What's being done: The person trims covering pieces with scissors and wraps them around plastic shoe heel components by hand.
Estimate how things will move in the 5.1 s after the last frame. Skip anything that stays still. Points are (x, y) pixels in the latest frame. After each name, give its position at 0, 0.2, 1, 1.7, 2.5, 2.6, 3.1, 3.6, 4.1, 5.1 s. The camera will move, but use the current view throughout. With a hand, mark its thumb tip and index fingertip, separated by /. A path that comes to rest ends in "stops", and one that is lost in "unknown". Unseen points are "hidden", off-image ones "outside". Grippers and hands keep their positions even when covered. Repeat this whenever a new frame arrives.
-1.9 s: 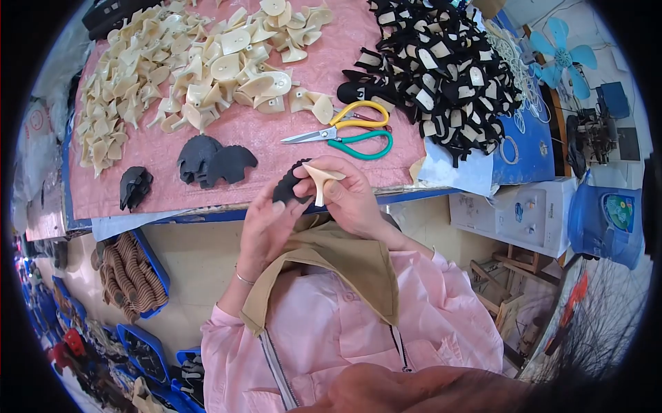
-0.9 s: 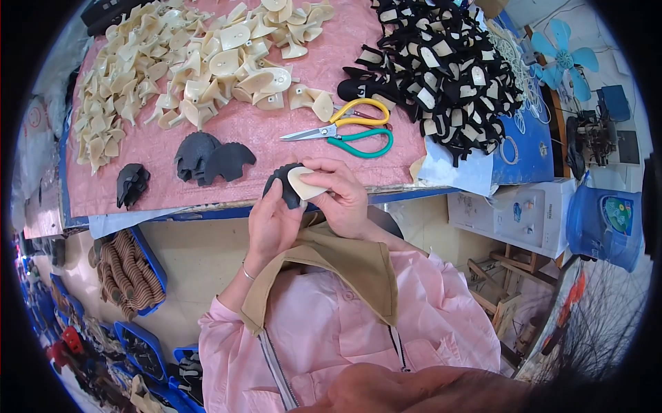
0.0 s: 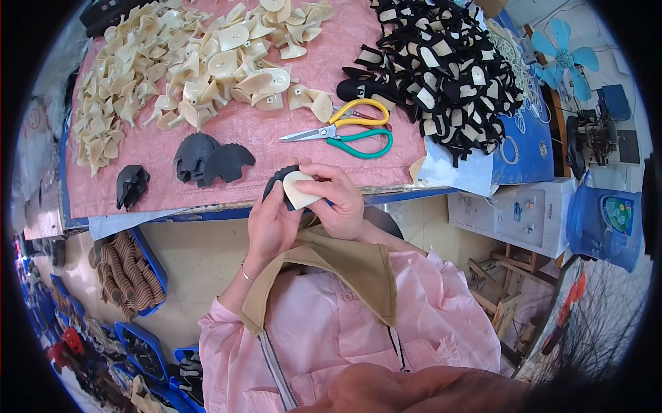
beige plastic shoe heel: (299, 190) (298, 191) (304, 192) (322, 216) (318, 213) (317, 212) (290, 191) (312, 197) (305, 200) (304, 212)
black fabric heel cover: (281, 183) (281, 183) (285, 186) (320, 200) (322, 227) (322, 227) (298, 209) (321, 212) (301, 208) (298, 222)
left hand: (274, 182)/(294, 162) (275, 184)/(293, 163) (295, 199)/(299, 182) (312, 222)/(307, 217) (304, 218)/(312, 227) (301, 222)/(306, 233) (276, 201)/(290, 213) (312, 215)/(297, 173) (309, 207)/(304, 181) (296, 201)/(305, 170)
right hand: (306, 197)/(299, 186) (307, 198)/(300, 186) (312, 201)/(309, 179) (318, 206)/(313, 204) (318, 200)/(304, 197) (318, 199)/(304, 195) (323, 197)/(314, 171) (313, 208)/(319, 191) (312, 211)/(314, 198) (303, 219)/(299, 195)

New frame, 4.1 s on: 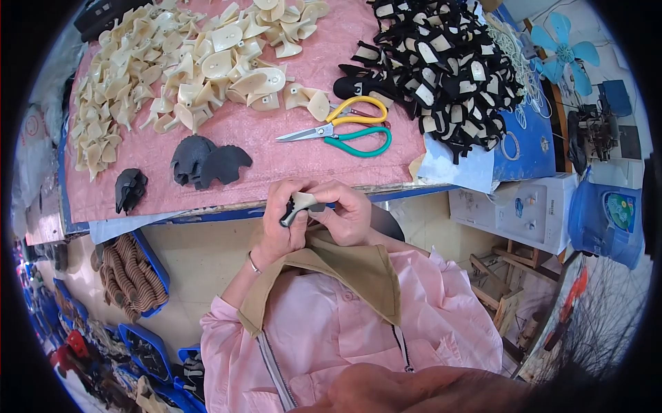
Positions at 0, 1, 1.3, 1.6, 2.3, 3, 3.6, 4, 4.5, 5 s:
beige plastic shoe heel: (302, 201) (301, 213) (304, 218) (302, 220) (303, 217) (300, 226) (301, 223) stops
black fabric heel cover: (298, 210) (295, 224) (293, 221) (292, 220) (303, 209) (291, 221) stops
left hand: (307, 209)/(301, 182) (293, 203)/(302, 171) (275, 208)/(305, 188) (286, 203)/(298, 193) (292, 210)/(296, 198) (275, 210)/(282, 209) (273, 211)/(287, 204) (277, 213)/(282, 205) (281, 208)/(286, 196) (279, 206)/(281, 200)
right hand: (309, 212)/(312, 199) (301, 221)/(296, 196) (302, 230)/(304, 213) (299, 228)/(302, 214) (301, 223)/(306, 203) (298, 232)/(301, 212) stops

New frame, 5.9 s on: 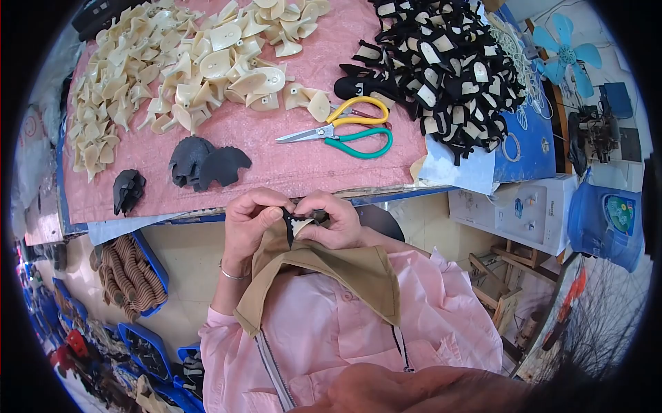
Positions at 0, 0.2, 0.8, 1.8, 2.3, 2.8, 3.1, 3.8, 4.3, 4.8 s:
black fabric heel cover: (290, 222) (290, 222) (290, 220) (294, 216) (295, 219) (286, 215) (286, 213) (286, 218) (292, 209) (298, 207)
left hand: (280, 211)/(283, 205) (279, 211)/(283, 206) (283, 211)/(286, 198) (293, 218)/(301, 205) (290, 215)/(297, 208) (278, 208)/(286, 202) (281, 207)/(288, 203) (284, 210)/(292, 205) (285, 208)/(291, 204) (282, 204)/(283, 194)
right hand: (297, 236)/(298, 211) (298, 239)/(297, 215) (296, 233)/(299, 212) (299, 230)/(304, 212) (302, 229)/(305, 207) (304, 216)/(303, 200) (304, 213)/(307, 204) (306, 220)/(304, 214) (305, 222)/(305, 204) (307, 209)/(303, 197)

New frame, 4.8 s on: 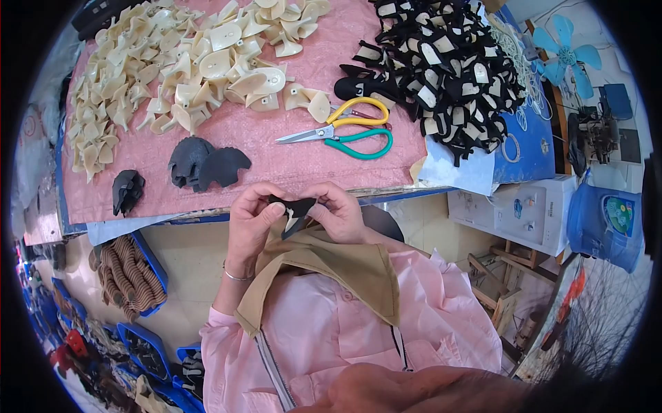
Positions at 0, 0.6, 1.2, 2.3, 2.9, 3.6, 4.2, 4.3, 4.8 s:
beige plastic shoe heel: (293, 219) (300, 201) (297, 198) (296, 192) (300, 192) (297, 195) (298, 192) stops
black fabric heel cover: (298, 209) (313, 200) (312, 197) (305, 178) (311, 180) stops
left hand: (283, 206)/(283, 195) (293, 208)/(301, 201) (297, 210)/(298, 190) (286, 206)/(285, 187) (282, 196)/(283, 189) (281, 200)/(278, 207) (285, 201)/(281, 202) stops
right hand: (307, 210)/(303, 198) (328, 185)/(315, 174) (318, 197)/(297, 190) (311, 200)/(301, 170) (311, 202)/(305, 169) (308, 206)/(301, 172) (309, 206)/(303, 171) stops

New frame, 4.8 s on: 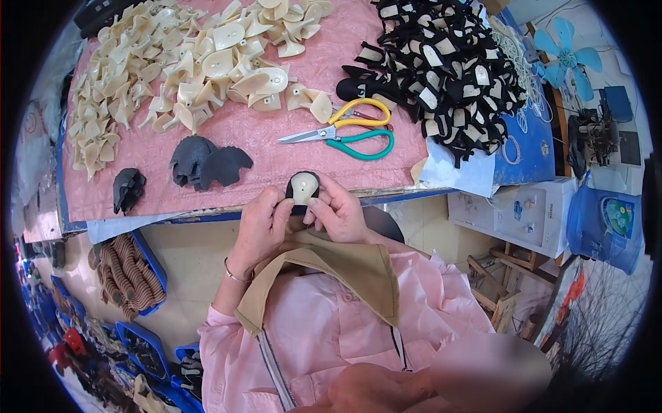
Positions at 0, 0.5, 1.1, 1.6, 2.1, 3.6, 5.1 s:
beige plastic shoe heel: (303, 189) (304, 188) (302, 221) (313, 246) (307, 244) (320, 217) (288, 192)
black fabric heel cover: (312, 182) (293, 189) (289, 219) (324, 251) (306, 253) (310, 212) (282, 189)
left hand: (290, 204)/(283, 205) (267, 187)/(269, 180) (314, 223)/(302, 216) (317, 249)/(321, 235) (321, 251)/(323, 239) (328, 213)/(326, 206) (275, 216)/(272, 210)
right hand: (312, 202)/(308, 171) (312, 202)/(307, 172) (334, 183)/(318, 174) (294, 232)/(274, 244) (290, 231)/(268, 237) (330, 201)/(309, 197) (285, 169)/(287, 176)

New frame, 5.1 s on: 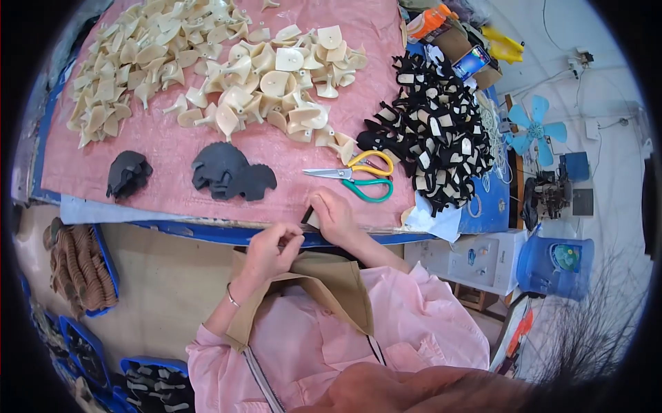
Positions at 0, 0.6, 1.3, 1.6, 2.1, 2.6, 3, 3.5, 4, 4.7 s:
beige plastic shoe heel: (312, 218) (349, 186) (375, 195) (427, 154) hidden hidden hidden hidden hidden hidden
black fabric heel cover: (307, 215) (342, 188) (368, 197) (429, 145) hidden hidden hidden hidden hidden hidden
black fabric heel cover: (254, 182) (254, 182) (254, 182) (262, 183) (288, 200) (293, 204) (292, 221) (292, 221) (294, 223) (295, 213)
left hand: (298, 238)/(297, 231) (261, 192)/(258, 181) (255, 187)/(253, 181) (255, 190)/(255, 188) (280, 212)/(281, 207) (284, 217)/(284, 213) (295, 226)/(295, 224) (299, 224)/(298, 224) (296, 222)/(296, 222) (303, 218)/(304, 219)
right hand: (315, 198)/(312, 204) (348, 176)/(343, 173) (370, 185)/(369, 185) (439, 143)/(432, 142) (302, 208)/(304, 192) (303, 225)/(310, 212) (306, 226)/(307, 216) (308, 225)/(306, 216) (309, 223)/(310, 216) (312, 221)/(313, 216)

